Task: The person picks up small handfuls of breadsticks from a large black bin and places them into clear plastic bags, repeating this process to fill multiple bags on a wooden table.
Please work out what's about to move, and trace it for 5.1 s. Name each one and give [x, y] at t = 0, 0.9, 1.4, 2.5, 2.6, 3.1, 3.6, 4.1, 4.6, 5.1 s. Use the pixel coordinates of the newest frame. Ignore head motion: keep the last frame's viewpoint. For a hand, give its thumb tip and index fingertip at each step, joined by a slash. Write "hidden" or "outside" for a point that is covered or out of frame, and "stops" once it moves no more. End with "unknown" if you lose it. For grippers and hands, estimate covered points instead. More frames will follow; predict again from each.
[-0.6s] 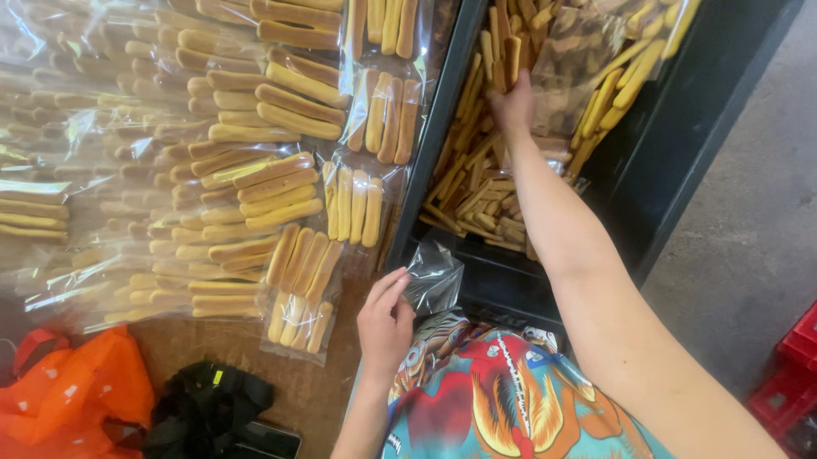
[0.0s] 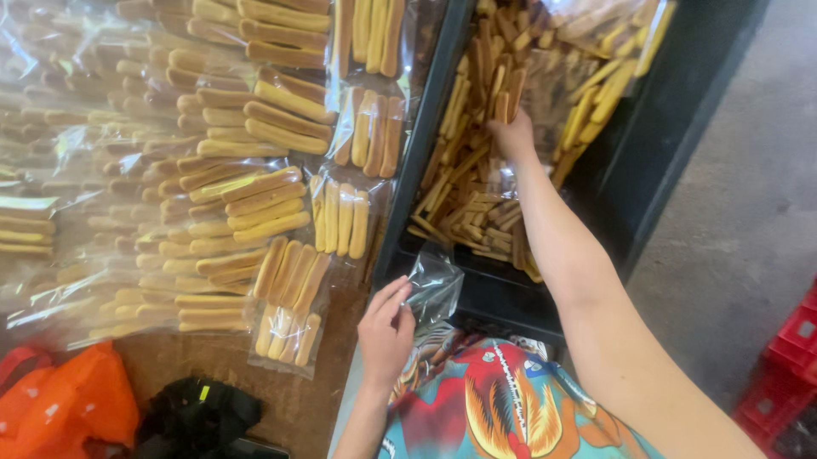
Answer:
clear plastic bag: [433, 286] [524, 215] [503, 241] [512, 237] [510, 235] [495, 265] [478, 271] [255, 225] [78, 246] [78, 246]
handful of breadsticks: [507, 99] [516, 272] [496, 248] [495, 254] [492, 249] [483, 267] [463, 272] [243, 234] [76, 251] [76, 251]
left hand: [404, 302]/[408, 284] [497, 308]/[542, 291] [489, 284]/[507, 241] [487, 305]/[488, 277] [481, 290]/[484, 275] [479, 323]/[480, 287] [443, 344]/[447, 312] [167, 309]/[169, 275] [212, 257]/[174, 251] [454, 294]/[454, 274]
right hand: [489, 122]/[500, 105] [516, 319]/[514, 298] [512, 305]/[523, 260] [522, 314]/[490, 280] [484, 310]/[476, 289] [541, 325]/[551, 318] [496, 324]/[544, 329] [569, 207]/[593, 214] [476, 245]/[483, 235] [508, 239]/[509, 237]

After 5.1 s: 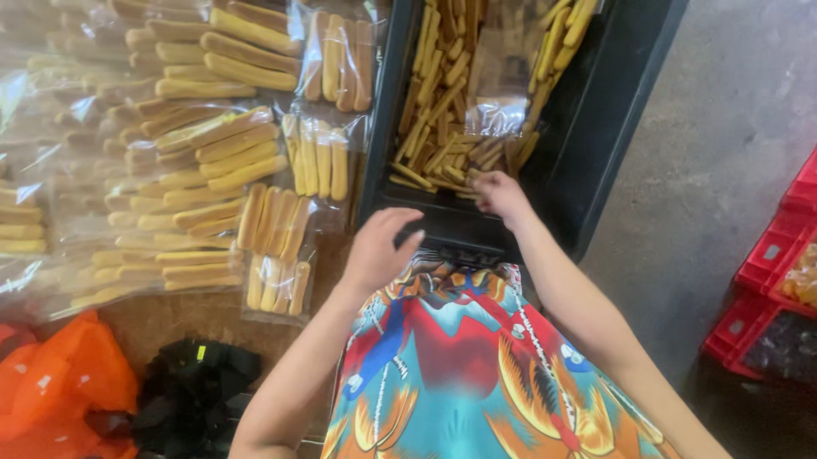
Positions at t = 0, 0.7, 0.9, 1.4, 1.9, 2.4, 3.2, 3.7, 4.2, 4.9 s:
clear plastic bag: hidden [445, 197] [476, 217] [480, 194] [473, 173] [353, 192] [368, 208] [493, 189] [485, 191] [484, 189]
handful of breadsticks: hidden hidden hidden hidden hidden [461, 167] [459, 175] [494, 236] [488, 205] [471, 207]
left hand: [419, 235]/[418, 214] [425, 243]/[405, 201] [450, 234]/[450, 218] [454, 196]/[442, 216] [441, 189]/[445, 186] [324, 230]/[323, 190] [346, 217]/[352, 182] [466, 232]/[499, 199] [473, 205]/[465, 147] [459, 197]/[456, 181]
right hand: [476, 183]/[478, 182] [461, 206]/[457, 199] [500, 207]/[497, 203] [576, 187]/[607, 171] [491, 164]/[512, 176] [444, 196]/[453, 171] [465, 191]/[446, 156] [512, 212]/[479, 222] [498, 199]/[522, 215] [479, 227]/[468, 206]

